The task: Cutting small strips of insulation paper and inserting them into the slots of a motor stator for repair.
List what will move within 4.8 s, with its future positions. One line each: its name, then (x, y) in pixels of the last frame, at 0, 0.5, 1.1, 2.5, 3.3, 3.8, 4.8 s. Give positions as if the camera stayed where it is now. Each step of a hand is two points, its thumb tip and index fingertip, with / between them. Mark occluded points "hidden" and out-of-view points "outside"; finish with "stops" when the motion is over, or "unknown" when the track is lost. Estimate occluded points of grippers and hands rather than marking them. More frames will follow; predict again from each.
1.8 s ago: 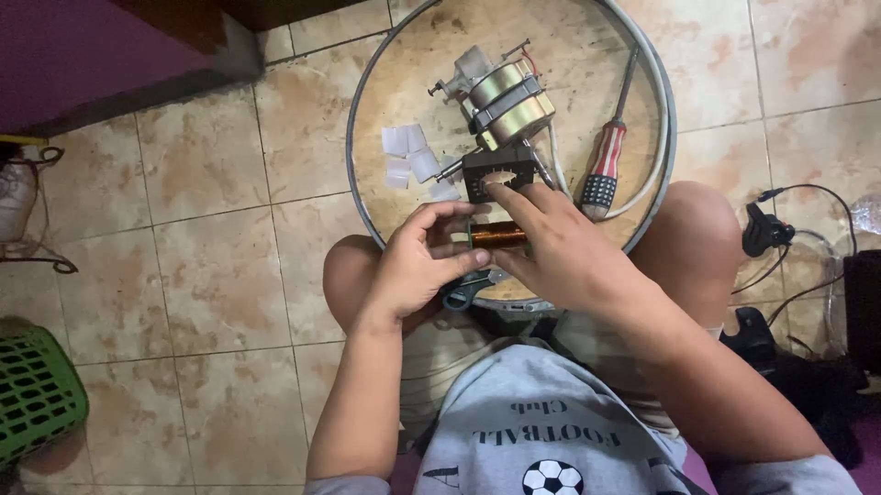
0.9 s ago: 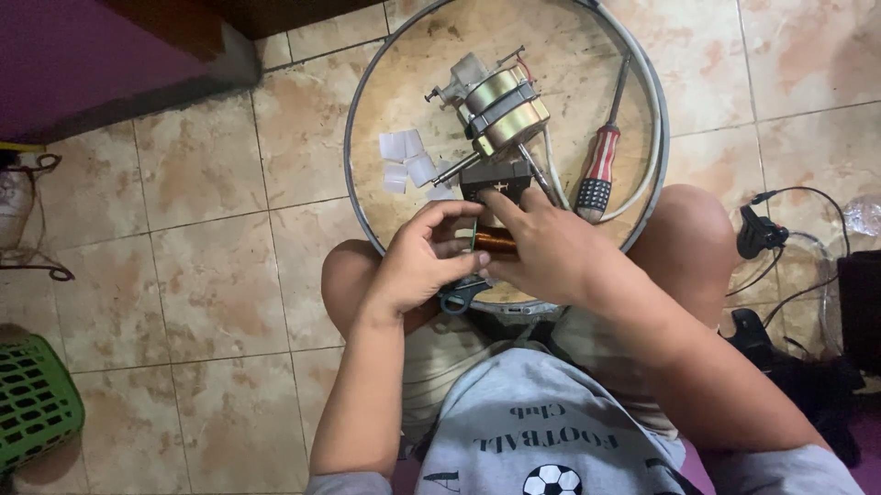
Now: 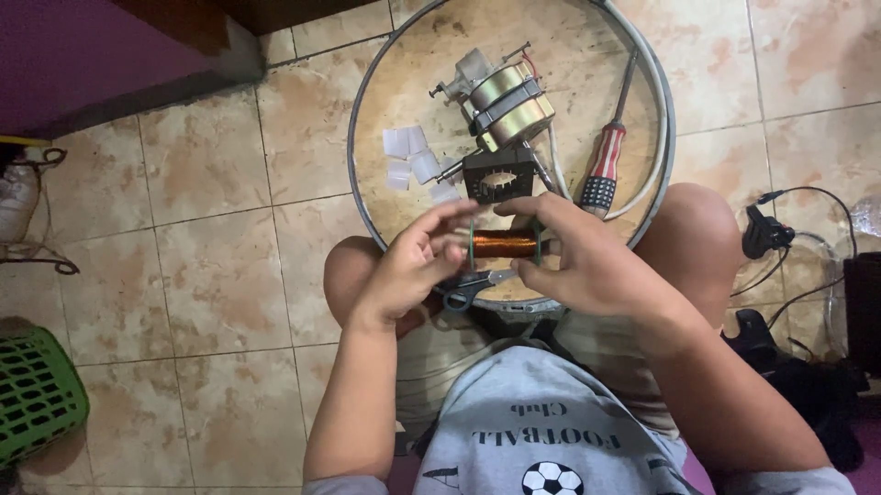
left hand: (463, 250)/(470, 202) (484, 276)/(475, 215) (488, 270)/(481, 214) (487, 273)/(478, 220) (497, 272)/(485, 219) (468, 229)/(463, 198) (486, 235)/(481, 206)
right hand: (522, 270)/(506, 203) (490, 265)/(486, 188) (500, 255)/(496, 193) (493, 265)/(488, 187) (500, 272)/(510, 198) (508, 246)/(504, 190) (512, 253)/(502, 189)

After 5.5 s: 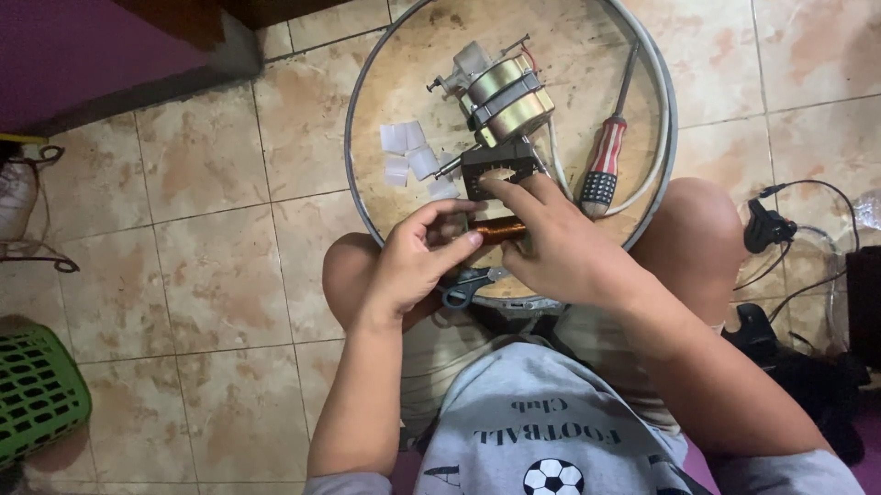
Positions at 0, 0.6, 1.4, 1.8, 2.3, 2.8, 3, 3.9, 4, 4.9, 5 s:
green spool of copper wire: (498, 230) (502, 228) (503, 243) (500, 243) (494, 256) (476, 260) (470, 260) (492, 221) (496, 227) (613, 83) (604, 93)
left hand: (479, 241)/(473, 210) (503, 245)/(488, 202) (488, 268)/(477, 211) (475, 245)/(479, 217) (492, 282)/(489, 227) (462, 259)/(449, 210) (469, 265)/(445, 213) (480, 239)/(453, 184) (477, 248)/(456, 199) (434, 199)/(415, 159) (436, 206)/(419, 169)
right hand: (506, 250)/(489, 179) (518, 248)/(491, 182) (505, 264)/(506, 206) (514, 267)/(496, 207) (499, 247)/(483, 203) (491, 249)/(474, 207) (461, 279)/(448, 217) (493, 253)/(490, 200) (495, 254)/(493, 202) (637, 113)/(631, 28) (625, 125)/(618, 40)

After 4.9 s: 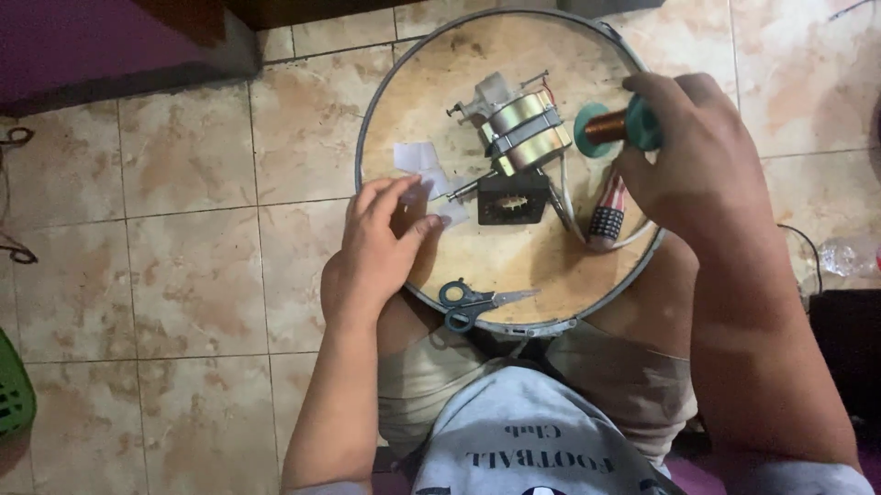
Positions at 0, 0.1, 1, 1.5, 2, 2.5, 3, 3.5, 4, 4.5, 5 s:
green spool of copper wire: (614, 128) (607, 137) (569, 176) (560, 178) (562, 171) (592, 135) (574, 163) (548, 149) (390, 185) (433, 181) (429, 157)
dark square stator core: (512, 199) (512, 199) (507, 209) (472, 212) (467, 212) (462, 213) (457, 227) (459, 236) (454, 253) stops
brass-coloured electric motor: (523, 132) (523, 132) (523, 132) (523, 132) (523, 132) (523, 132) (523, 132) (523, 132) (523, 132) (509, 106) (520, 102)
left hand: (434, 222)/(418, 182) (436, 229)/(421, 193) (500, 224)/(478, 200) (463, 221)/(439, 201) (460, 221)/(443, 198) (448, 231)/(438, 200) (444, 240)/(436, 215) (443, 251)/(438, 222) (450, 264)/(444, 240) (442, 266)/(441, 234) (445, 266)/(443, 232)
right hand: (635, 157)/(633, 80) (624, 167)/(622, 90) (571, 206)/(577, 134) (570, 211)/(566, 140) (571, 193)/(571, 141) (596, 146)/(617, 100) (533, 183)/(573, 116) (530, 157)/(534, 120) (397, 203)/(367, 175) (447, 172)/(425, 169) (425, 154)/(413, 129)

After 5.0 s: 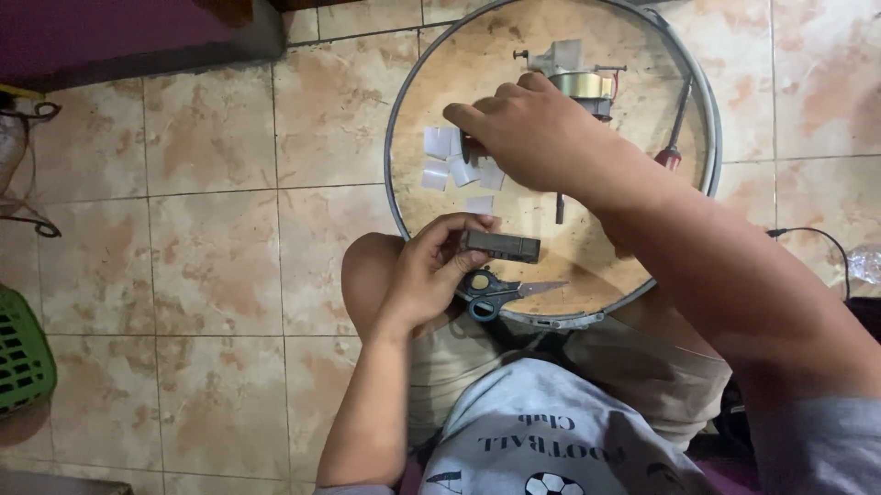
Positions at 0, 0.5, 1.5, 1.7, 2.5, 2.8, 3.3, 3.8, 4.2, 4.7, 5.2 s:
green spool of copper wire: (472, 146) (499, 129) stops
dark square stator core: (500, 246) (508, 240) (526, 230) (523, 231) (527, 224) stops
dark-handled scissors: (502, 293) (502, 293) (502, 293) (502, 293) (518, 286) (508, 285) (521, 291) (582, 227) (526, 239) (529, 249) (546, 305)
white insulation paper piece: (434, 173) (434, 173) (434, 173) (434, 173) (434, 173) (441, 177) (445, 189) (486, 218) (487, 236) (491, 224) (507, 229)
left hand: (483, 259)/(484, 224) (486, 256)/(486, 224) (504, 238)/(498, 206) (507, 227)/(495, 209) (445, 198)/(415, 176) (457, 194)/(435, 185) (452, 196)/(437, 196) (483, 233)/(482, 212) (482, 247)/(475, 234) (504, 235)/(496, 215) (509, 245)/(516, 209)
right hand: (473, 142)/(462, 115) (594, 149)/(588, 56) (565, 277)/(564, 235) (533, 299)/(534, 279) (545, 287)/(543, 277) (510, 314)/(516, 274) (519, 316)/(534, 279) (590, 236)/(635, 175) (551, 256)/(582, 231) (531, 278)/(590, 281) (558, 356)/(551, 337)

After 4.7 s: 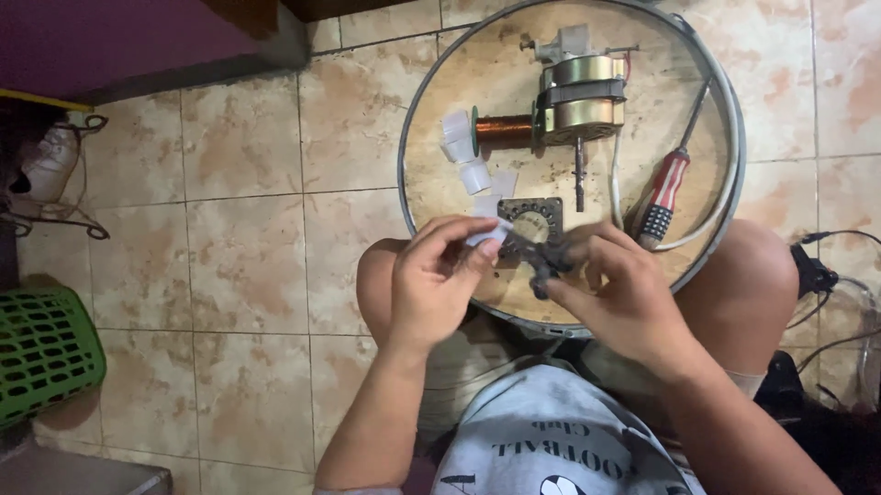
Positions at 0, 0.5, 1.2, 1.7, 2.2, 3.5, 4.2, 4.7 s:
dark-handled scissors: (535, 254) (552, 311) (552, 311) (554, 311) (557, 312) (588, 277) (576, 245) (576, 239)
white insulation paper piece: (487, 234) (502, 239) (519, 258) (522, 254) (524, 256) (484, 217) (502, 233) (505, 240)
left hand: (500, 244)/(493, 224) (504, 255)/(510, 219) (515, 279)/(529, 240) (519, 276)/(532, 236) (523, 277)/(534, 237) (494, 239)/(486, 195) (504, 250)/(508, 218) (522, 255)/(523, 217)
right hand: (533, 285)/(593, 289) (558, 365)/(554, 345) (558, 360)/(555, 343) (562, 361)/(554, 344) (564, 363)/(567, 354) (586, 318)/(619, 314) (592, 277)/(612, 265) (552, 249)/(553, 219)

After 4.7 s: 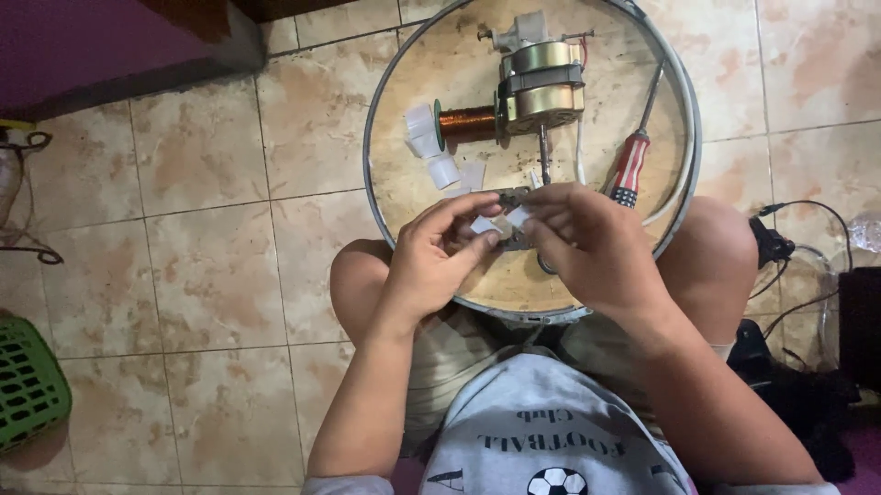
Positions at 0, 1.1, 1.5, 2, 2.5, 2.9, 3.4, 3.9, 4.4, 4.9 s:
dark-handled scissors: (544, 227) (544, 227) (556, 231) (556, 233) (565, 232) (569, 230) (594, 218) (538, 272) (540, 279) (545, 277)
white insulation paper piece: (483, 226) (514, 236) (481, 223) (482, 222) (494, 231) (491, 232) (481, 224) (480, 215) (504, 220) (508, 219)
small white insulation paper strip: (518, 216) (541, 221) (550, 223) stops
left hand: (500, 239)/(499, 201) (510, 251)/(504, 229) (478, 228)/(479, 216) (486, 228)/(484, 213) (494, 234)/(494, 222) (491, 236)/(493, 223) (480, 233)/(480, 218) (484, 224)/(475, 206) (511, 225)/(498, 206) (514, 227)/(503, 210)
right hand: (529, 231)/(528, 201) (518, 253)/(520, 222) (569, 269)/(578, 262) (569, 262)/(594, 262) (589, 252)/(603, 241) (583, 265)/(601, 261) (614, 245)/(635, 238) (538, 312)/(550, 294) (546, 318)/(545, 295) (552, 315)/(551, 300)

